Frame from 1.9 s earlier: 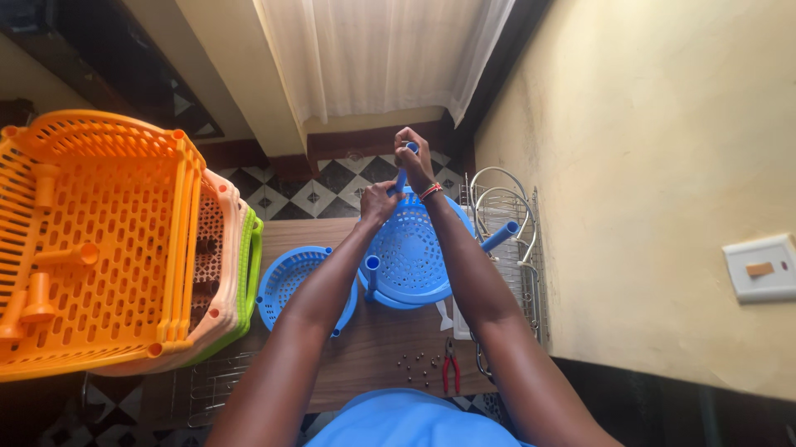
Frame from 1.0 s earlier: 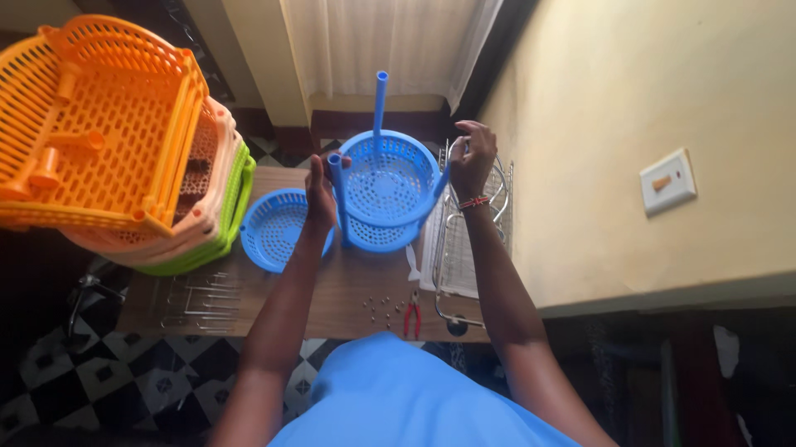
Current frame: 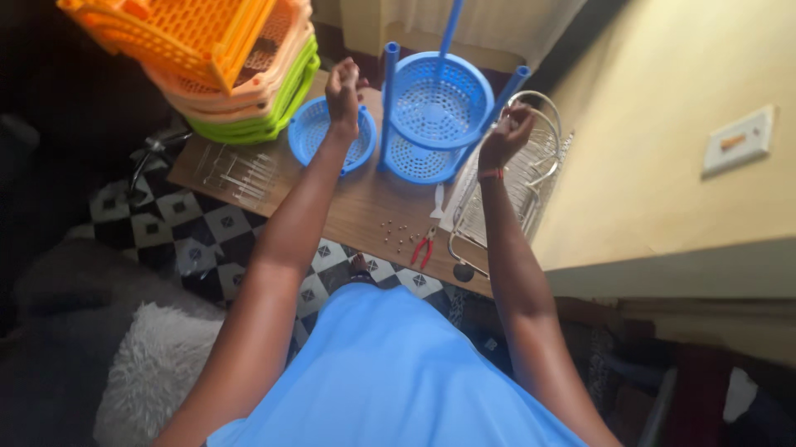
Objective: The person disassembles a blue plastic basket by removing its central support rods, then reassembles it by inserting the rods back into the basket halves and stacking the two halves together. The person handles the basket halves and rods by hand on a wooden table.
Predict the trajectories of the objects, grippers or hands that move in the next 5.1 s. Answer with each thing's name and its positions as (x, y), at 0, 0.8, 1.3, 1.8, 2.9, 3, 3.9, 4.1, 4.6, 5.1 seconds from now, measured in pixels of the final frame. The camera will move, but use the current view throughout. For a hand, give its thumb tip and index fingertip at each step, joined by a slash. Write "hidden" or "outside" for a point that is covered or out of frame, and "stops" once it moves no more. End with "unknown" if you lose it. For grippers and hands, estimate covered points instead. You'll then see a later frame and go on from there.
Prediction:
round blue perforated basket: (328, 134) (328, 134) (311, 148) (303, 148) (355, 183) (362, 190) (380, 191) (380, 191) (377, 190) (365, 177)
small blue plastic cap: hidden (304, 176) (304, 176) (304, 176) (361, 197) (374, 181) (424, 153) (422, 152) (416, 148) (442, 181)
left hand: (351, 69)/(354, 60) (278, 164)/(273, 160) (280, 165)/(274, 159) (264, 166)/(264, 159) (305, 197)/(313, 186) (312, 202)/(321, 191) (321, 197)/(336, 185) (322, 197)/(335, 185) (318, 195)/(334, 186) (311, 188)/(324, 177)
right hand: (507, 122)/(512, 110) (341, 177)/(343, 172) (328, 173)/(335, 170) (332, 176)/(335, 172) (363, 205)/(361, 194) (376, 186)/(377, 176) (430, 160)/(429, 146) (430, 155)/(429, 147) (429, 149)/(429, 140) (419, 153)/(419, 145)

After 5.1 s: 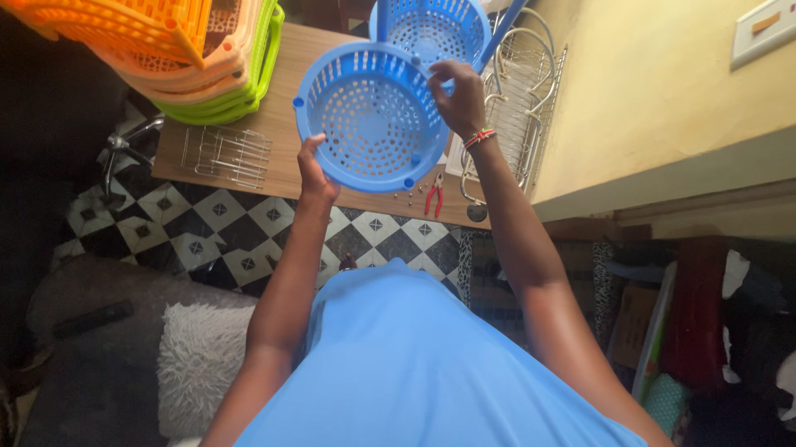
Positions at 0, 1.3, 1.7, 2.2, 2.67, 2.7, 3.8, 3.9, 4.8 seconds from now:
round blue perforated basket: (372, 118) (427, 142) (429, 144) (420, 126) (404, 58) (405, 56) outside outside outside
blue two-tier basket rack: (432, 30) (432, 30) (432, 30) (432, 30) hidden hidden (444, 53) (442, 50) (440, 43)
small blue plastic cap: (415, 159) (353, 90) (359, 92) outside stops
left hand: (320, 136)/(330, 123) (373, 140)/(376, 120) (377, 142)/(380, 124) (369, 126)/(373, 110) (335, 80)/(353, 66) (336, 78)/(356, 65) outside outside outside
right hand: (431, 80)/(431, 69) (368, 105)/(360, 94) (375, 106)/(364, 95) (415, 81)/(402, 55) (472, 78)/(499, 42) (471, 80)/(497, 45) outside outside outside

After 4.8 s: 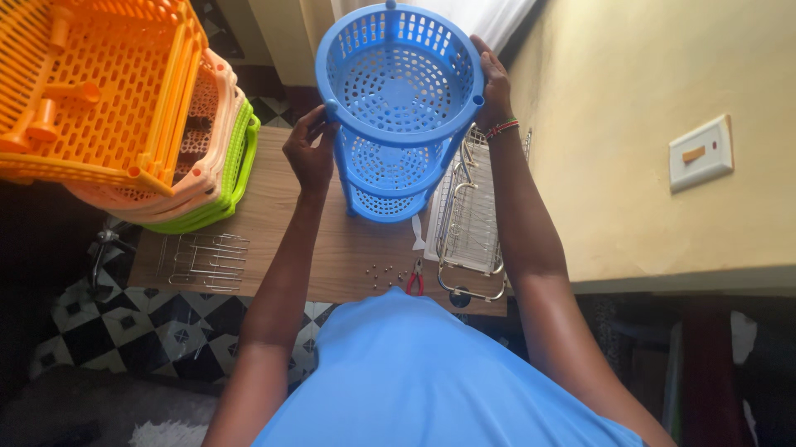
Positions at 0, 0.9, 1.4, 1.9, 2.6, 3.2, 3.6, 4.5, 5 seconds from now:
round blue perforated basket: (399, 75) (398, 74) (399, 83) (395, 83) (338, 76) (345, 79) (358, 87) (343, 83) (345, 86)
blue two-tier basket rack: (393, 169) (389, 169) (389, 175) (387, 175) (356, 175) (354, 182) (352, 184) (333, 173) (336, 174)
left hand: (338, 124)/(325, 106) (340, 127)/(332, 112) (328, 107)/(343, 105) (323, 110)/(338, 110) (320, 140)/(327, 137) (311, 156)/(321, 147) (265, 79)/(284, 68) (259, 100)/(284, 116) (253, 94)/(277, 106)
right hand: (488, 52)/(473, 36) (495, 100)/(470, 99) (478, 99)/(461, 98) (475, 97)/(457, 100) (421, 103)/(437, 91) (400, 134)/(395, 125) (417, 134)/(394, 137) (413, 117)/(420, 100) (420, 118)/(408, 132)

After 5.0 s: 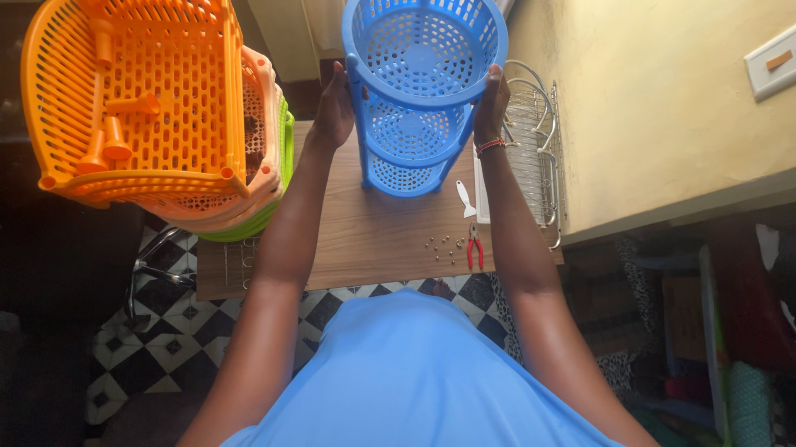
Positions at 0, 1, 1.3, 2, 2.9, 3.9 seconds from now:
blue plastic support rod: (357, 112) (358, 112) (361, 111) (370, 124) stops
left hand: (335, 64)/(357, 74) (345, 58)/(359, 81) (357, 48)/(347, 38) (386, 38)/outside (377, 22)/(329, 10) (353, 74)/(332, 28)
right hand: (498, 67)/(482, 85) (497, 72)/(482, 87) (498, 70)/(482, 86) outside (460, 64)/(474, 3) unknown

